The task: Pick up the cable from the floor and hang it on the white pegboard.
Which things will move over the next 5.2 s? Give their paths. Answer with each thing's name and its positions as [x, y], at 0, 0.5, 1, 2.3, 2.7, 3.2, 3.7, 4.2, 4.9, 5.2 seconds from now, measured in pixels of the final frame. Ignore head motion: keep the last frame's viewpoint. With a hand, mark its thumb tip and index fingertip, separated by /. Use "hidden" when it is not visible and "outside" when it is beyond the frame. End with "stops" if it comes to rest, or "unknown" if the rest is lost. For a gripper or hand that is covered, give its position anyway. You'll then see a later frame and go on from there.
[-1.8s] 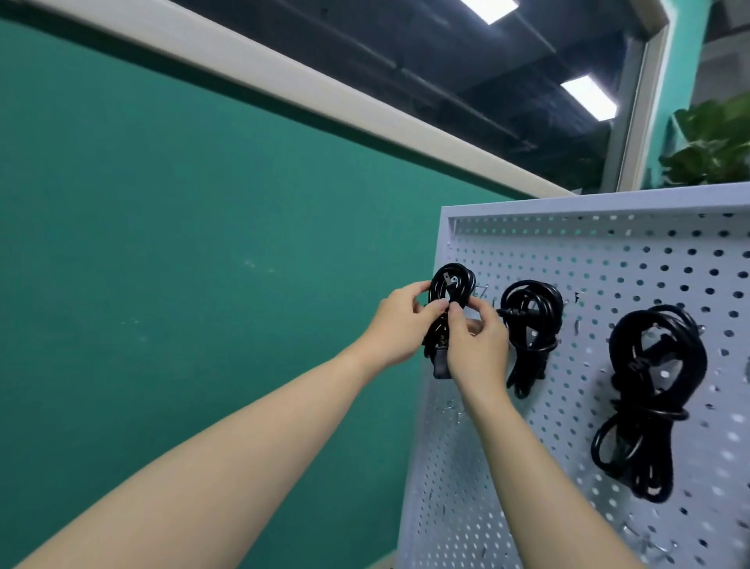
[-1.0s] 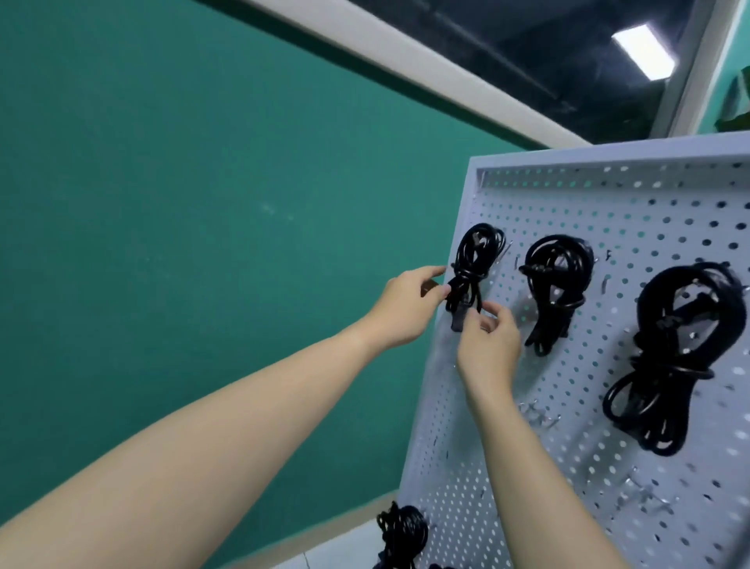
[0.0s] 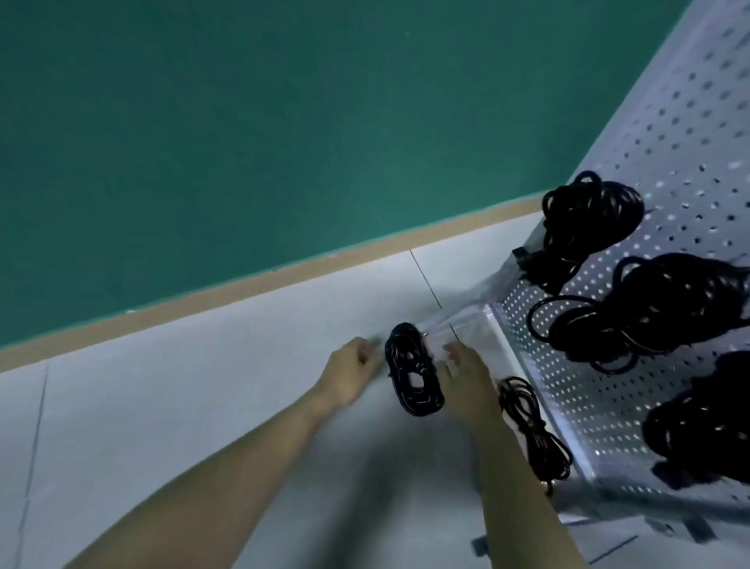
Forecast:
thick black coiled power cable: [412, 368] [411, 374] [412, 304] hidden hidden hidden hidden hidden hidden hidden
left hand: [380, 353]/[374, 351] [406, 400]/[404, 384] [405, 330]/[394, 307] unknown
right hand: [440, 361]/[442, 350] [414, 387]/[423, 374] [426, 324]/[439, 284] unknown

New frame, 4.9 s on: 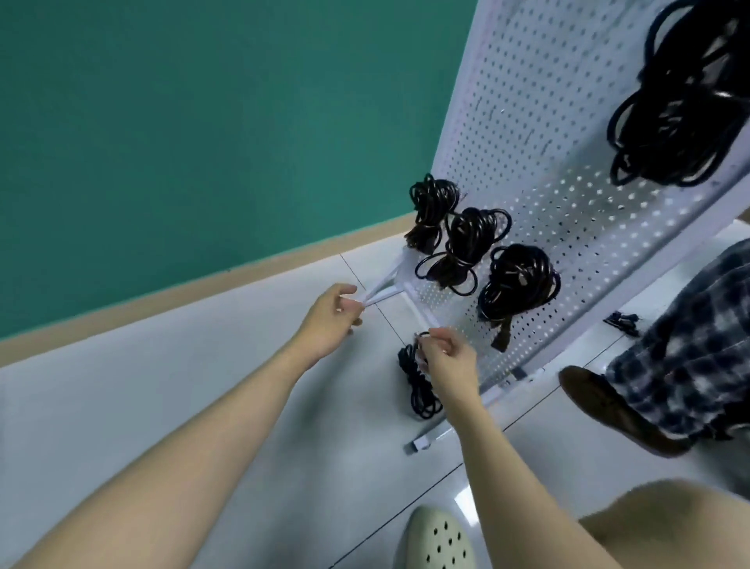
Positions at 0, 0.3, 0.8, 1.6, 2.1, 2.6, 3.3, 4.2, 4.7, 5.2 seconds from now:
thin black bundled cable: [416, 381] [416, 381] [409, 383] [379, 227] [516, 71] [582, 22] [587, 47] [584, 71] stops
black bundled cable with plug: [424, 344] [424, 344] [424, 344] [424, 344] [424, 344] [424, 344] [424, 344] [424, 344] [424, 344] [430, 359]
left hand: [358, 308]/[357, 296] [370, 379]/[368, 368] [390, 389]/[389, 381] [369, 228]/[372, 216] [487, 72]/[493, 55] [556, 25]/[577, 1] [559, 55]/[576, 41] [435, 178]/[441, 170] [364, 373]/[363, 352] [362, 394]/[358, 402]
right hand: [426, 343]/[425, 334] [421, 384]/[420, 379] [402, 386]/[411, 390] [376, 228]/[378, 223] [514, 77]/[512, 57] [574, 35]/[590, 0] [576, 66]/[609, 41] [497, 192]/[549, 181] [421, 373]/[424, 359] [427, 376]/[444, 369]

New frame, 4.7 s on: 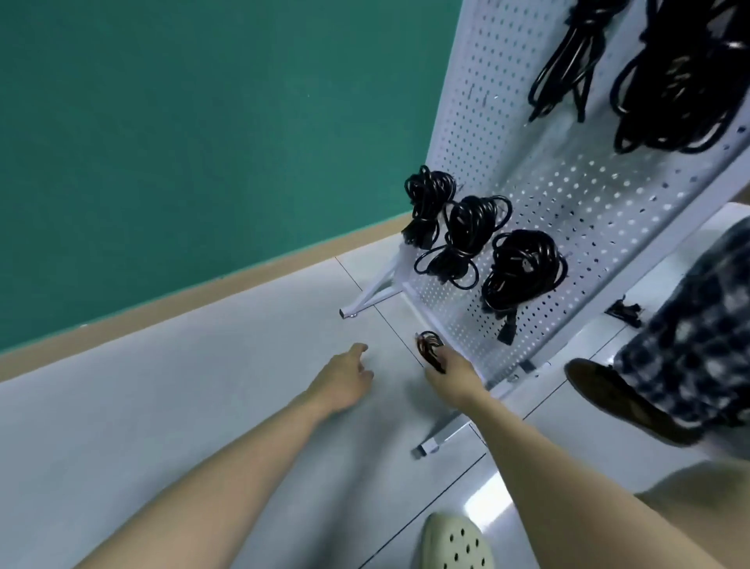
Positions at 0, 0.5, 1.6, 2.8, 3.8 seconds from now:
black bundled cable with plug: [434, 354] [435, 357] [375, 313] outside outside
left hand: [368, 373]/[365, 351] [367, 397]/[362, 405] [373, 323]/[370, 330] outside outside/[495, 11]
right hand: [428, 370]/[429, 356] [433, 375]/[450, 367] [368, 331]/[381, 320] outside [487, 16]/outside

